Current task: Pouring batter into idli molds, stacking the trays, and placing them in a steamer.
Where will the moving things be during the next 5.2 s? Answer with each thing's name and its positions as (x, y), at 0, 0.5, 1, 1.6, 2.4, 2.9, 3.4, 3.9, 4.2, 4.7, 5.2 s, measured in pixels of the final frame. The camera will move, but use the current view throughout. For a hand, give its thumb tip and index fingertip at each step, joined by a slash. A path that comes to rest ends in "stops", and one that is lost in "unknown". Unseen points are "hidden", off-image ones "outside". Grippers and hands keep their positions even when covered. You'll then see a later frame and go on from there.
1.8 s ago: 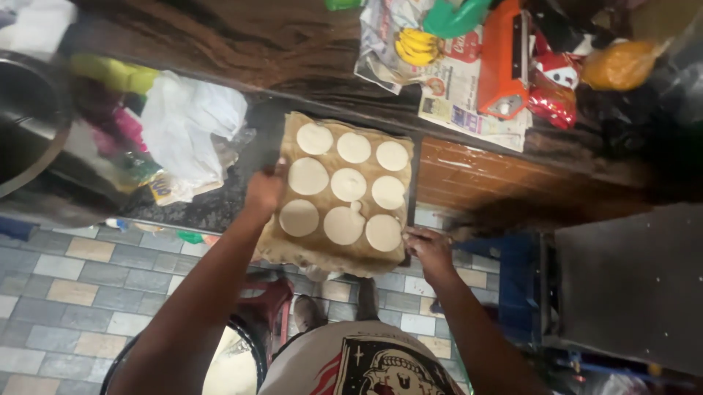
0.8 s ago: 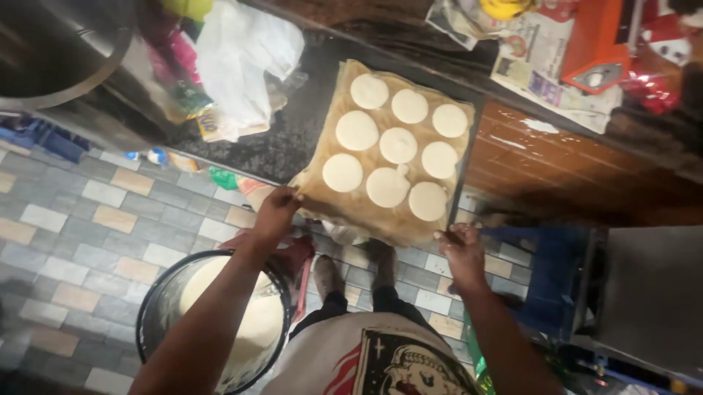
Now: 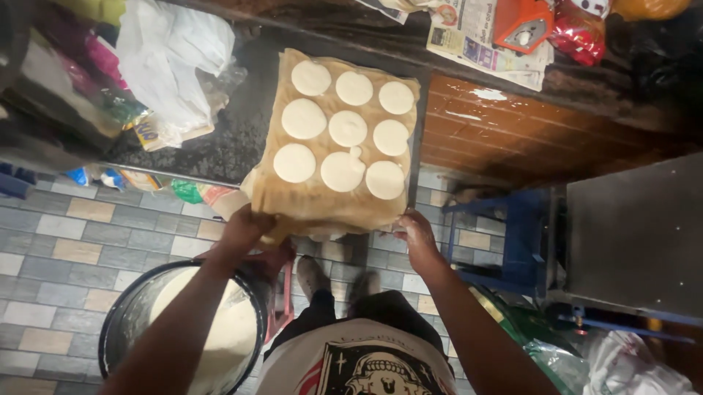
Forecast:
tan steaming cloth: (339, 148) (340, 159) (328, 181) (308, 203) (337, 155) (339, 140) (332, 154) (327, 159) (322, 163) (320, 164) (302, 159)
left hand: (275, 223)/(274, 215) (282, 228)/(279, 223) (250, 256)/(247, 255) (193, 261)/(198, 250) (236, 127)/(206, 110) (247, 84)/(216, 67) (252, 96)/(232, 71) (261, 95)/(259, 90) (253, 80)/(254, 78) (237, 64)/(223, 46) (215, 181)/(203, 191)
right hand: (402, 219)/(397, 218) (363, 255)/(359, 247) (358, 288)/(354, 264) (380, 296)/(383, 264) (444, 184)/(444, 157) (443, 143)/(445, 120) (430, 138)/(439, 129) (416, 128)/(424, 122) (411, 115)/(420, 108) (413, 116)/(419, 101) (306, 100)/(309, 99)

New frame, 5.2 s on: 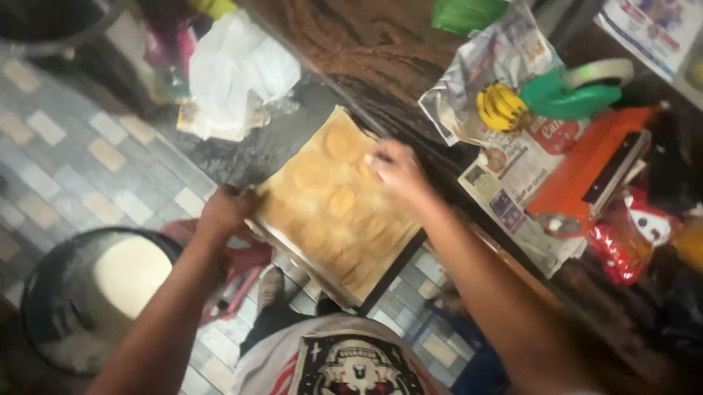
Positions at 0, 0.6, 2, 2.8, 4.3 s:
square metal idli tray: (343, 205) (343, 205) (343, 205) (343, 205) (357, 188)
tan steaming cloth: (341, 205) (323, 216) (322, 215) (347, 200) (352, 187)
left hand: (257, 187)/(242, 190) (243, 200)/(240, 199) (230, 227)/(225, 222) (264, 198)/(267, 192) (272, 188)/(268, 190)
right hand: (370, 161)/(372, 161) (238, 199)/(222, 190) (314, 130)/(316, 128) (414, 254)/(415, 248) (386, 273)/(390, 266)

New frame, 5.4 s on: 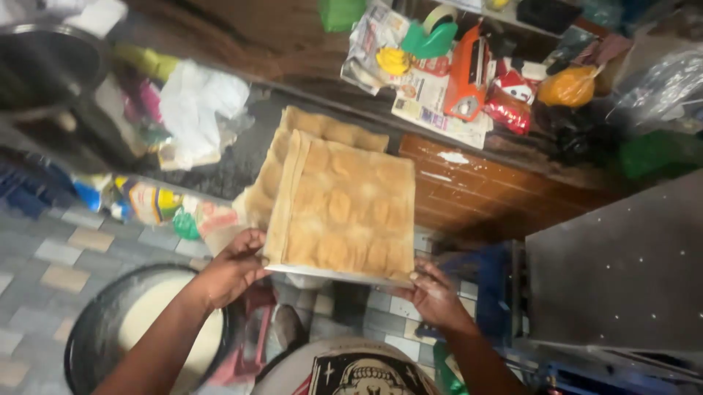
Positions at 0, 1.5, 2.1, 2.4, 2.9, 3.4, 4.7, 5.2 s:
square metal idli tray: (344, 208) outside (586, 312) (563, 305) (624, 332) (603, 287) (631, 221) (631, 221)
tan steaming cloth: (344, 206) (669, 393) (578, 310) (556, 303) (617, 329) (598, 284) (631, 217) (631, 217)
left hand: (266, 263)/(272, 241) outside (522, 358)/(526, 324) (509, 360)/(512, 326) (574, 389)/(568, 348) (553, 338)/(550, 306) (435, 292)/(428, 281) (310, 300)/(311, 295)
right hand: (419, 279)/(414, 261) outside outside/(667, 389) outside/(655, 376) outside outside/(685, 355) (620, 273)/(618, 271) (556, 351)/(558, 363)

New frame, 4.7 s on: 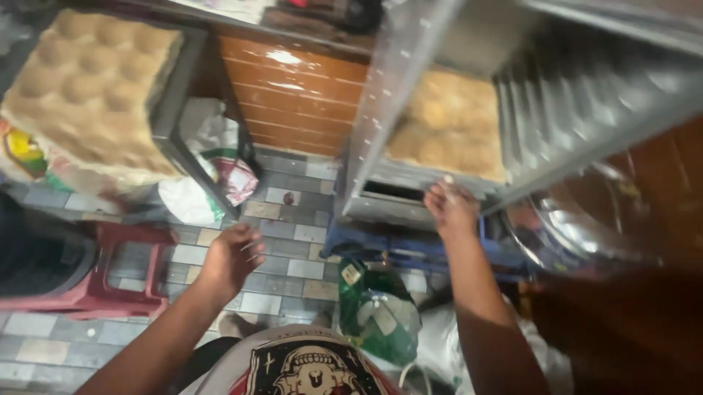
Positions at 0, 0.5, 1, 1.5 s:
left hand: (245, 236)/(246, 225) (101, 271)/(109, 265) (35, 191)/(39, 187) (90, 100)/(81, 106)
right hand: (442, 185)/(443, 183) (402, 268)/(402, 279) (235, 144)/(234, 146) (223, 124)/(234, 130)

